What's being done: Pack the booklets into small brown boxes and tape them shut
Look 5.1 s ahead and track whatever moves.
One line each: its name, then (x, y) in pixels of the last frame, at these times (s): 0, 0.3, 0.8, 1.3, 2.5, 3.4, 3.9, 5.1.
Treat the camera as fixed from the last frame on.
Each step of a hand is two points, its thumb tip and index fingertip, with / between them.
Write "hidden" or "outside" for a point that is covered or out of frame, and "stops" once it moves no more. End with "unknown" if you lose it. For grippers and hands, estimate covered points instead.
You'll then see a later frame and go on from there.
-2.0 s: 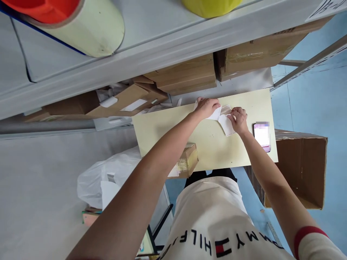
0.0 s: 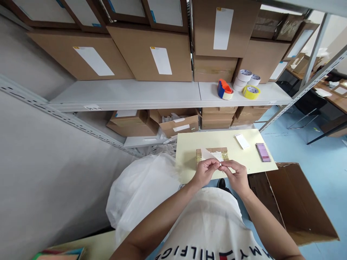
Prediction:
white adhesive label: (210, 156) (210, 158) (209, 161) (217, 154) (217, 142) (213, 149) (218, 162) (212, 158)
left hand: (221, 163)/(219, 168) (222, 166)/(220, 172) (223, 169)/(223, 176) (228, 167)/(229, 172) (168, 133)/(170, 129) (206, 151)/(205, 153) (205, 158)/(199, 154) (203, 157)/(198, 156)
right hand: (220, 166)/(218, 167) (221, 168)/(218, 168) (226, 172)/(220, 170) (229, 167)/(227, 169) (228, 151)/(228, 153) (216, 152)/(216, 149) (225, 154)/(227, 158) (219, 155)/(219, 156)

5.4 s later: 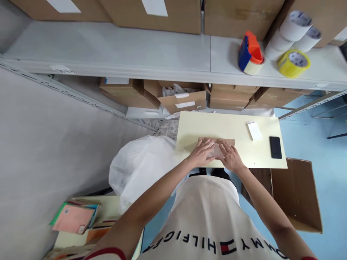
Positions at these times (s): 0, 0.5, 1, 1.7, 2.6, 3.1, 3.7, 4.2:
white adhesive label: (216, 150) (216, 151) (216, 150) (296, 175) (303, 170) hidden hidden hidden
small brown taped box: (216, 147) (216, 148) (216, 148) (298, 172) (304, 174) hidden hidden hidden
left hand: (213, 157)/(215, 146) (207, 168)/(213, 154) (208, 148)/(200, 140) (289, 161)/(280, 149) (291, 159)/(288, 150) (250, 164)/(247, 160) (183, 198)/(178, 190) (149, 240)/(145, 232)
right hand: (220, 156)/(220, 146) (220, 164)/(223, 151) (226, 147)/(236, 141) (319, 190)/(315, 183) (299, 172)/(301, 167) (267, 151)/(267, 146) (203, 178)/(197, 171) (165, 203)/(159, 196)

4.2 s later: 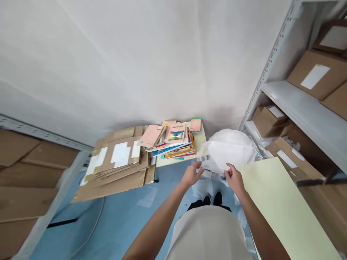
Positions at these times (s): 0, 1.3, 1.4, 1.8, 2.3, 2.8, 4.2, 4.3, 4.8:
pink booklet with tree picture: (176, 133) (177, 136) (178, 140) (200, 150) (274, 196) (297, 209) (301, 202) (300, 203) (296, 205)
left hand: (203, 168)/(203, 163) (171, 148)/(172, 144) (167, 147)/(170, 145) (186, 151)/(185, 149) (257, 193)/(253, 190) (283, 204)/(273, 198) (286, 183)/(282, 188) (285, 187)/(280, 190) (279, 191)/(272, 196)
right hand: (225, 170)/(225, 164) (179, 142)/(184, 142) (180, 144)/(187, 141) (199, 157)/(206, 155) (274, 210)/(276, 206) (313, 225)/(305, 217) (325, 210)/(317, 208) (329, 214)/(326, 211) (332, 228)/(324, 221)

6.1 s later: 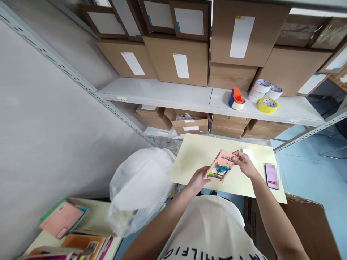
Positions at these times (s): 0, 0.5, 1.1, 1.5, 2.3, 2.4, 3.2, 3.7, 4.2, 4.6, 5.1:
pink booklet with tree picture: (221, 166) (223, 164) (220, 163) (197, 157) (190, 147) (189, 145) stops
orange and blue tape dispenser: (236, 99) (236, 99) (236, 99) (236, 99) (236, 99) (236, 99) (236, 99) (236, 99) (234, 99) (243, 118) (237, 163)
left hand: (210, 169)/(213, 171) (214, 168)/(216, 168) (212, 167)/(212, 162) (194, 162)/(192, 156) (186, 155)/(185, 150) (186, 153)/(185, 147) (186, 153)/(185, 147) (200, 144)/(201, 141) (235, 99)/(233, 96) (235, 125)/(236, 121) (233, 162)/(235, 162)
right hand: (232, 157)/(232, 159) (235, 167)/(234, 159) (230, 167)/(228, 166) (201, 160)/(204, 159) (193, 154)/(194, 151) (193, 152)/(194, 149) (192, 153)/(193, 147) (213, 146)/(214, 144) (238, 102)/(238, 98) (249, 129)/(248, 128) (244, 170)/(245, 170)

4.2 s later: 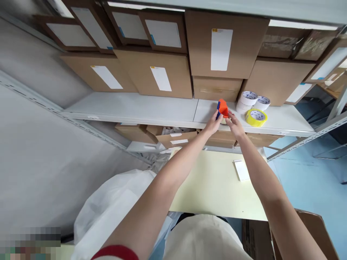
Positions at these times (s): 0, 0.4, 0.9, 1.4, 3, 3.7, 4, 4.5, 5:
orange and blue tape dispenser: (222, 110) (231, 134) (230, 179) stops
white foam wrapping sheet: (111, 227) (111, 227) (111, 227) (111, 227) (179, 186) (195, 186) (192, 189) (184, 187) (184, 187)
left hand: (222, 113)/(220, 108) (223, 145)/(224, 138) (225, 179)/(228, 179) (227, 183)/(226, 181) (143, 186)/(144, 170) (185, 199)/(184, 186) (184, 205)/(181, 193) (177, 169)/(175, 163) (179, 169)/(181, 164)
right hand: (225, 116)/(226, 111) (239, 148)/(238, 145) (238, 187)/(239, 186) (236, 187)/(236, 182) (210, 184)/(214, 183) (213, 194)/(216, 183) (210, 197)/(210, 186) (185, 169)/(189, 164) unknown

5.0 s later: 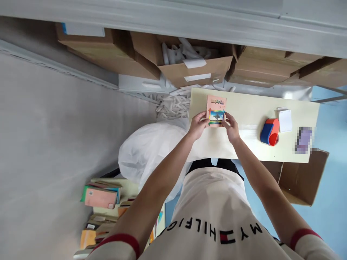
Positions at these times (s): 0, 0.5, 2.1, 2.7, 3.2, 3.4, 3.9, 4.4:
pink booklet with tree picture: (216, 111) (244, 142) (242, 137) (243, 137) (225, 129) (224, 130) (216, 131) (203, 109)
white foam wrapping sheet: (217, 142) (217, 142) (232, 137) (230, 134) (220, 128) (220, 128) (216, 130) (203, 108)
left hand: (210, 120)/(210, 113) (236, 147)/(236, 137) (229, 135)/(231, 139) (236, 136)/(235, 135) unknown

